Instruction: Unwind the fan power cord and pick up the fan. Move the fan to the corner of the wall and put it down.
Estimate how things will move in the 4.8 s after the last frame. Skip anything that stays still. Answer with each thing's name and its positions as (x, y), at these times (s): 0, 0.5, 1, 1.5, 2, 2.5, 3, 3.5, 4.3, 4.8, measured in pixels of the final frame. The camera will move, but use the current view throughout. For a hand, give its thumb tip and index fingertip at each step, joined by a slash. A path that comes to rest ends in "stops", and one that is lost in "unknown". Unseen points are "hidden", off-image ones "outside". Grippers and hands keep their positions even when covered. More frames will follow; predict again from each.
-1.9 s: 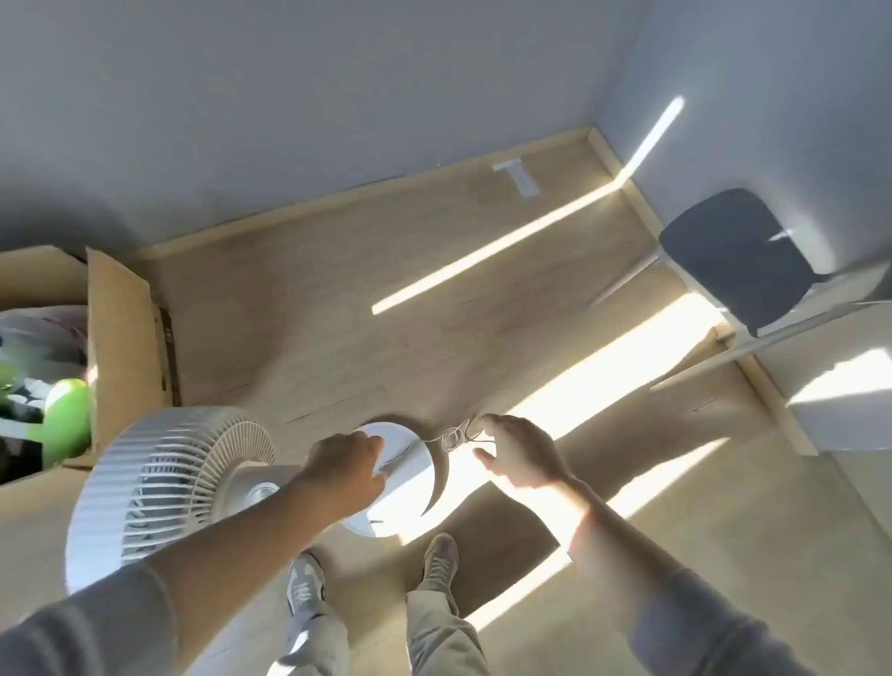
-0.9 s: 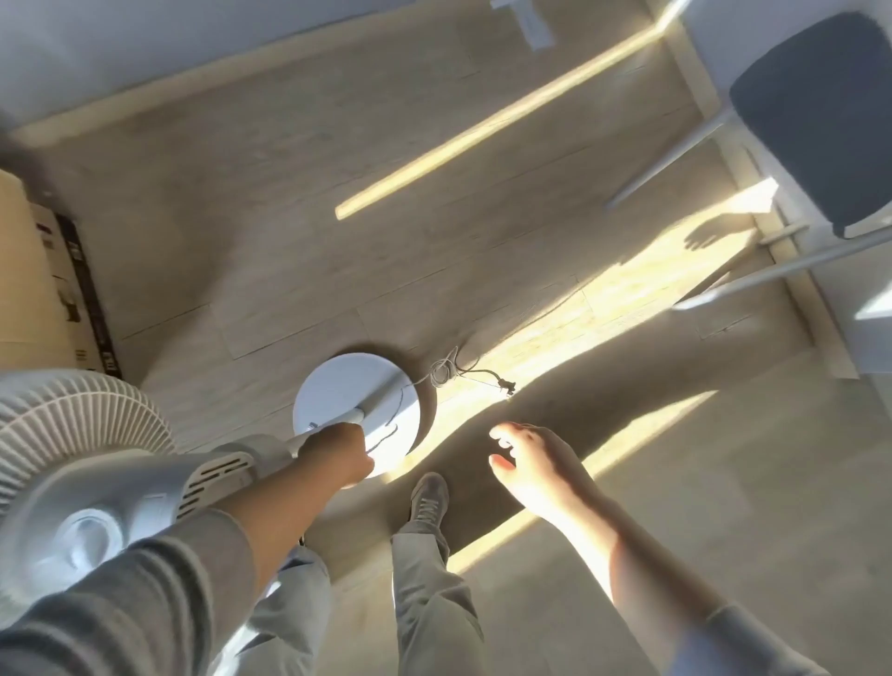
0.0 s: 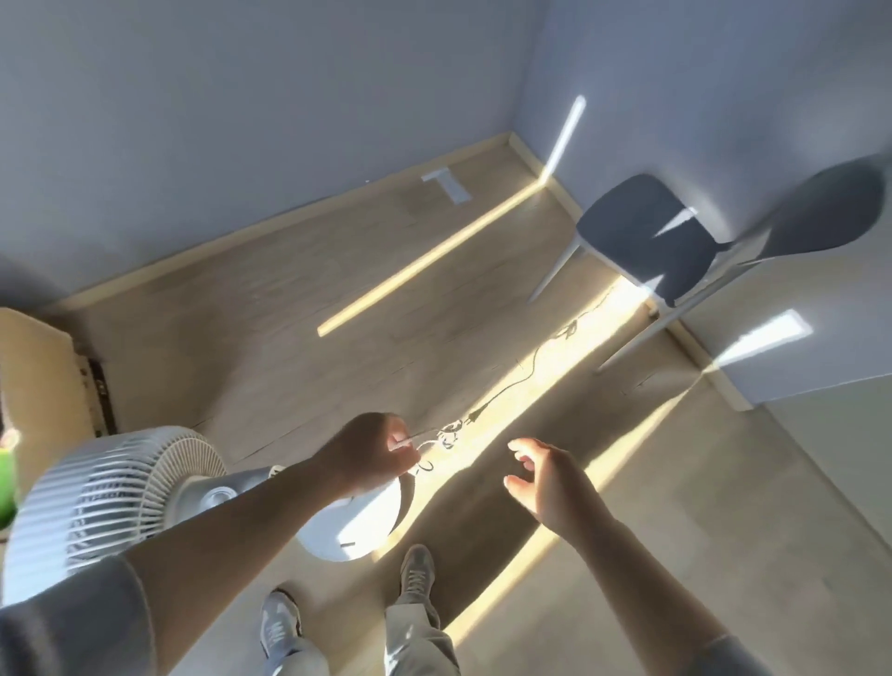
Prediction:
white pedestal fan: (202, 499) (202, 499) (202, 499) (202, 499) (202, 499) (202, 499) (200, 537) (216, 528) (263, 522) (370, 420)
white fan power cord: (446, 435) (386, 442) (362, 448) (372, 431) (390, 384) (350, 372) (298, 379) (298, 377) (338, 404) (482, 306)
left hand: (419, 444)/(408, 441) (347, 458)/(346, 468) (314, 455)/(324, 471) (252, 427)/(256, 453) (163, 430)/(136, 482) (94, 470)/(104, 493) (11, 579)/(25, 539) (22, 593)/outside (108, 568)/(59, 536) (290, 389)/(244, 352)
right hand: (506, 477)/(509, 439) (414, 470)/(392, 423) (362, 469)/(350, 429) (421, 460)/(450, 478) (451, 414)/(484, 457) (362, 417)/(366, 487) (243, 504)/(225, 543) (231, 522)/(214, 544) (302, 515)/(292, 547) (442, 397)/(443, 422)

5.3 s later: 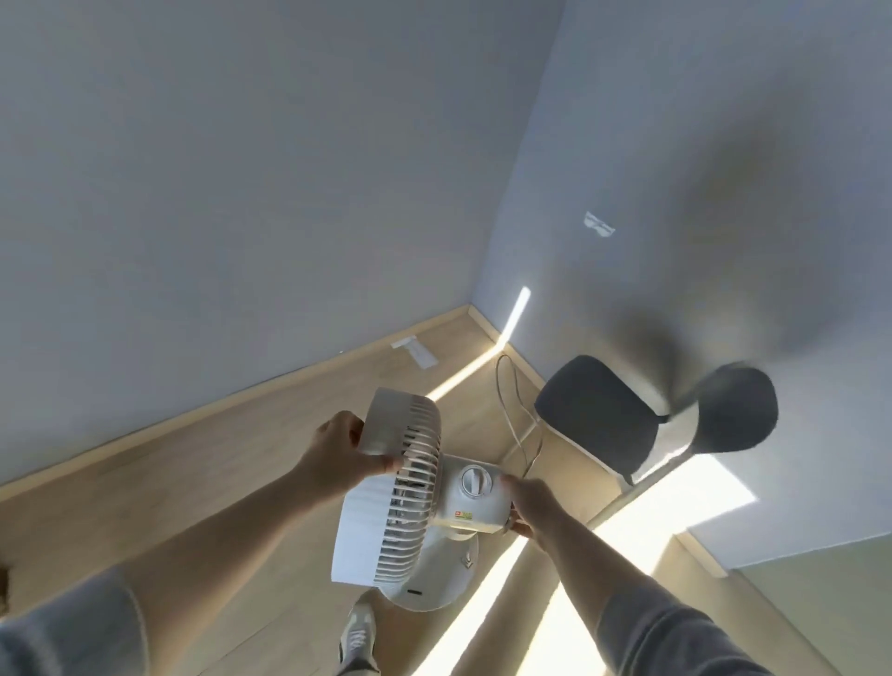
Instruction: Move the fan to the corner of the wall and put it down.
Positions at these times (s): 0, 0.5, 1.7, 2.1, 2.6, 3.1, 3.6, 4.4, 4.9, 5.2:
white pedestal fan: (429, 496) (446, 395) (475, 266) (479, 256) (481, 263) (485, 264) (484, 264) (472, 263) (477, 243) (473, 243)
white fan power cord: (521, 410) (520, 314) (534, 206) (532, 199) (516, 197) (516, 197) (519, 198) (521, 193) (532, 187) (550, 195)
left hand: (402, 464)/(369, 438) (443, 324)/(413, 315) (479, 188)/(461, 184) (487, 183)/(471, 180) (489, 196)/(473, 194) (494, 202)/(477, 201) (493, 202)/(476, 201) (476, 202)/(462, 204) (494, 188)/(485, 182) (522, 208)/(516, 206)
right hand: (504, 485)/(499, 497) (508, 361)/(508, 376) (519, 228)/(519, 242) (521, 217)/(522, 229) (519, 218)/(520, 227) (519, 215)/(523, 220) (517, 214)/(520, 221) (517, 213)/(517, 215) (542, 204)/(540, 206) (554, 214)/(553, 217)

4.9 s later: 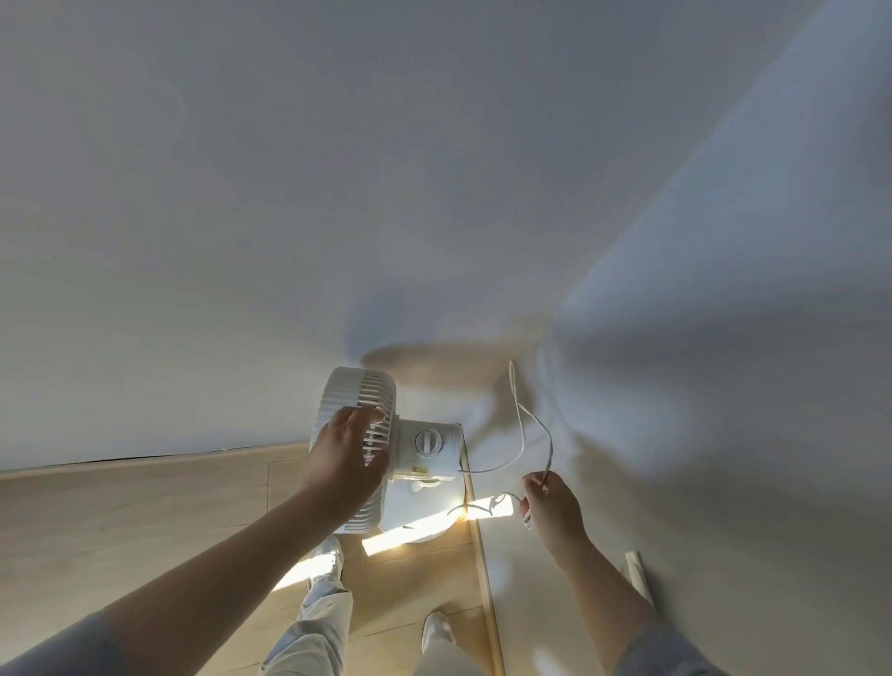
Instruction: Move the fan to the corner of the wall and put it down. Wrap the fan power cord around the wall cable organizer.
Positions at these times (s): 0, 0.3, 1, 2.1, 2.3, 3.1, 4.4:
white fan power cord: (531, 417) (567, 454) (540, 493) (450, 515) (451, 517) (494, 546) (482, 606)
left hand: (384, 444)/(379, 412) (431, 523)/(427, 502) (416, 581)/(417, 566) (397, 569)/(398, 559) (398, 567)/(401, 556) (469, 565)/(455, 538) (438, 630)/(434, 645)
right hand: (529, 476)/(523, 478) (548, 510)/(541, 516) (510, 542)/(502, 547) (453, 491)/(452, 473) (446, 485)/(444, 496) (480, 505)/(473, 516) (518, 574)/(508, 590)

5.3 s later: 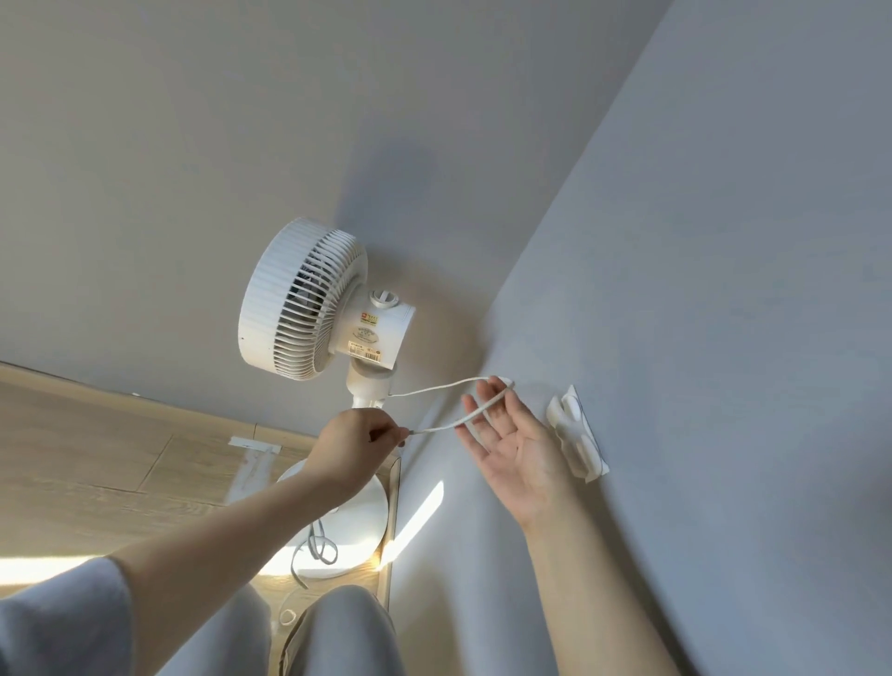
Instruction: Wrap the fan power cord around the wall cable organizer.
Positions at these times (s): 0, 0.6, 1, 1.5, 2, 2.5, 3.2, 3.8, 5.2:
white fan power cord: (460, 421) (495, 456) (507, 436) (499, 440) (510, 483) (514, 506) (512, 513) (451, 464) (466, 378)
left hand: (401, 423)/(402, 442) (421, 444)/(408, 467) (437, 424)/(441, 438) (443, 435)/(433, 456) (444, 461)/(433, 476) (450, 472)/(436, 488) (450, 474)/(438, 484) (408, 456)/(404, 466) (391, 429)/(396, 445)
right hand: (498, 392)/(483, 380) (575, 412)/(559, 397) (580, 381)/(567, 375) (582, 405)/(577, 416) (607, 451)/(599, 432) (599, 490)/(599, 476) (576, 491)/(556, 484) (478, 478)/(464, 478) (530, 359)/(521, 367)

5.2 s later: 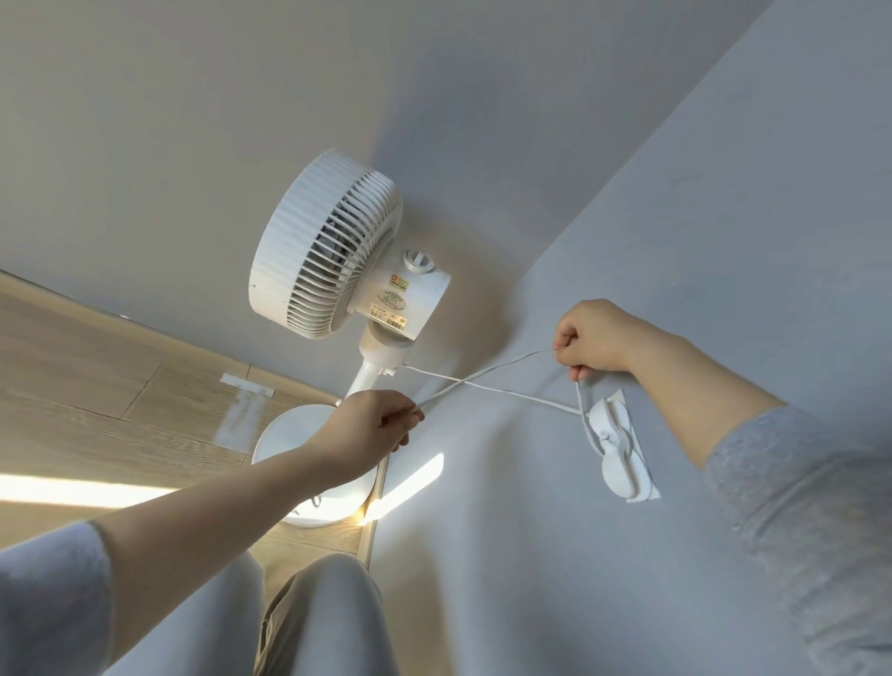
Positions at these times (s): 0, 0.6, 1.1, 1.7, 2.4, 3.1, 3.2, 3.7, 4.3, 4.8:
white fan power cord: (502, 365) (534, 370) (526, 353) (527, 354) (547, 393) (533, 484) (524, 491) (489, 454) (445, 423) (489, 381)
left hand: (412, 411)/(416, 429) (423, 408)/(436, 421) (410, 399)/(426, 412) (407, 391)/(422, 404) (407, 435)/(424, 448) (411, 470)/(423, 482) (408, 469)/(420, 480) (370, 447)/(379, 464) (377, 437)/(380, 451) (407, 434)/(410, 450)
right hand: (574, 353)/(563, 361) (646, 362)/(627, 364) (613, 356)/(605, 353) (638, 355)/(621, 366) (665, 426)/(657, 441) (621, 568)/(619, 550) (608, 569)/(598, 546) (556, 505)/(561, 507) (492, 422)/(479, 432) (549, 369)/(543, 386)

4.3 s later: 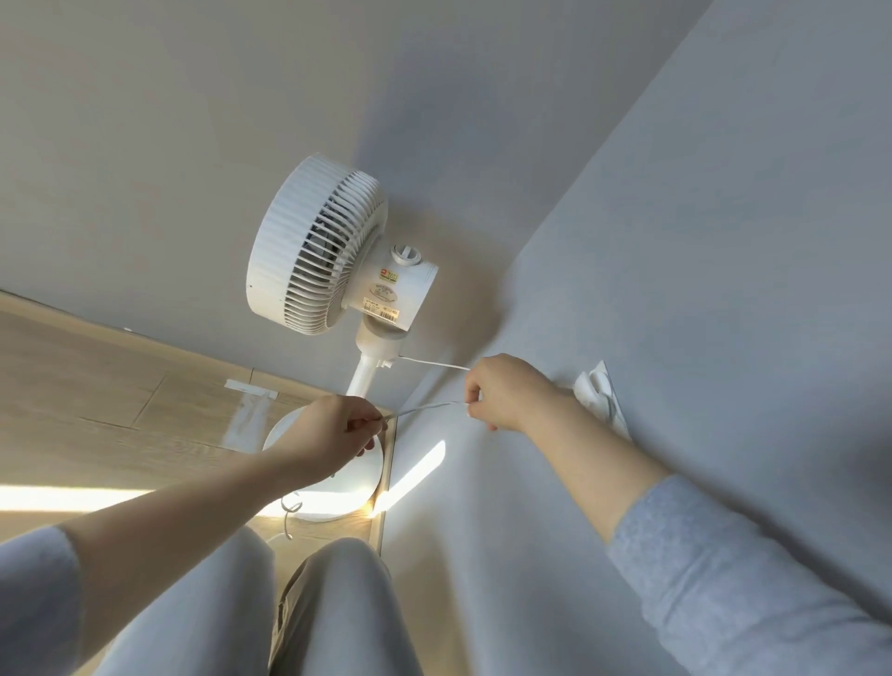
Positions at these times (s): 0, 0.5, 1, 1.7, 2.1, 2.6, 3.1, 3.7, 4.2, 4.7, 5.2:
white fan power cord: (439, 404) (479, 362) (498, 349) (540, 343) (543, 373) (520, 422) (518, 452) (480, 460) (468, 413) (437, 402) (477, 371)
left hand: (375, 420)/(380, 434) (404, 416)/(408, 431) (406, 401)/(423, 413) (418, 397)/(438, 411) (408, 417)/(431, 432) (397, 438)/(419, 452) (393, 456)/(415, 469) (349, 457)/(369, 475) (372, 446)/(375, 451) (375, 428)/(374, 432) (384, 433)/(387, 451)
right hand: (483, 401)/(471, 410) (535, 348)/(531, 364) (578, 318)/(568, 333) (652, 325)/(643, 346) (657, 387)/(666, 390) (639, 451)/(657, 480) (630, 475)/(628, 481) (547, 518)/(559, 493) (526, 422)/(530, 433) (482, 385)/(465, 395) (513, 365)/(513, 362)

